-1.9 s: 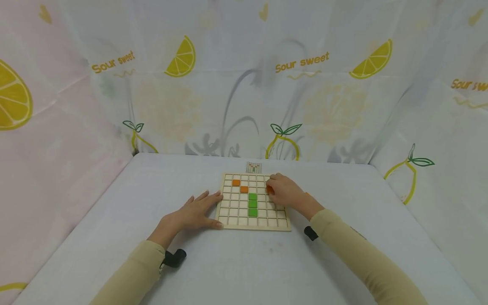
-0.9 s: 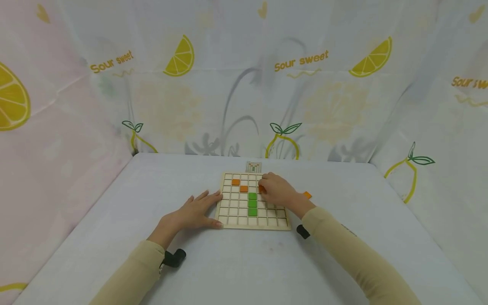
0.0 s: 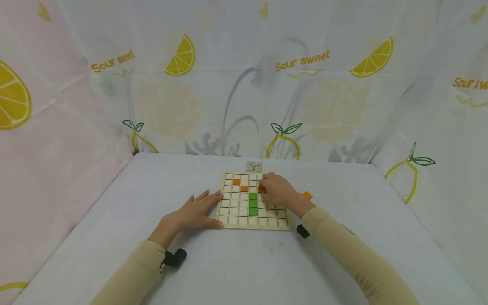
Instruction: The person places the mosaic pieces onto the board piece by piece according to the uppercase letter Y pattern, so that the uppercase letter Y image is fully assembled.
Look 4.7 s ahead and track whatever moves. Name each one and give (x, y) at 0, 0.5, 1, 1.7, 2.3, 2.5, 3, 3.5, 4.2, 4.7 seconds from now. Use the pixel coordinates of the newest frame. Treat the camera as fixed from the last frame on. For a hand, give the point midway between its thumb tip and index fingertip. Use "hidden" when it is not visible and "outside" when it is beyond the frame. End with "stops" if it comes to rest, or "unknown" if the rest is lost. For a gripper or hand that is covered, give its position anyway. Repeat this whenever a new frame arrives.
right hand: (258, 189) (263, 190) (265, 188) (272, 190) (280, 190) (282, 190) (289, 192) (296, 192) (303, 195) (305, 195)

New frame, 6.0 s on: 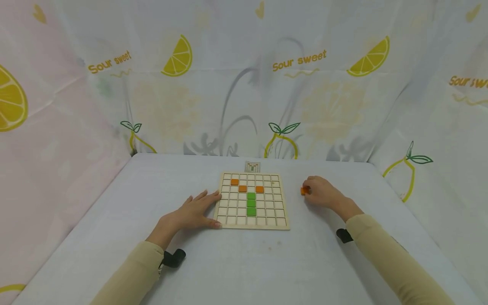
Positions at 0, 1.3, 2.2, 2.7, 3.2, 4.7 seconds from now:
orange square mosaic tile: (304, 191) (290, 188) (277, 183) (274, 182) (270, 182) (269, 182)
right hand: (301, 193) (285, 190) (272, 186) (270, 184) (266, 184) (264, 183)

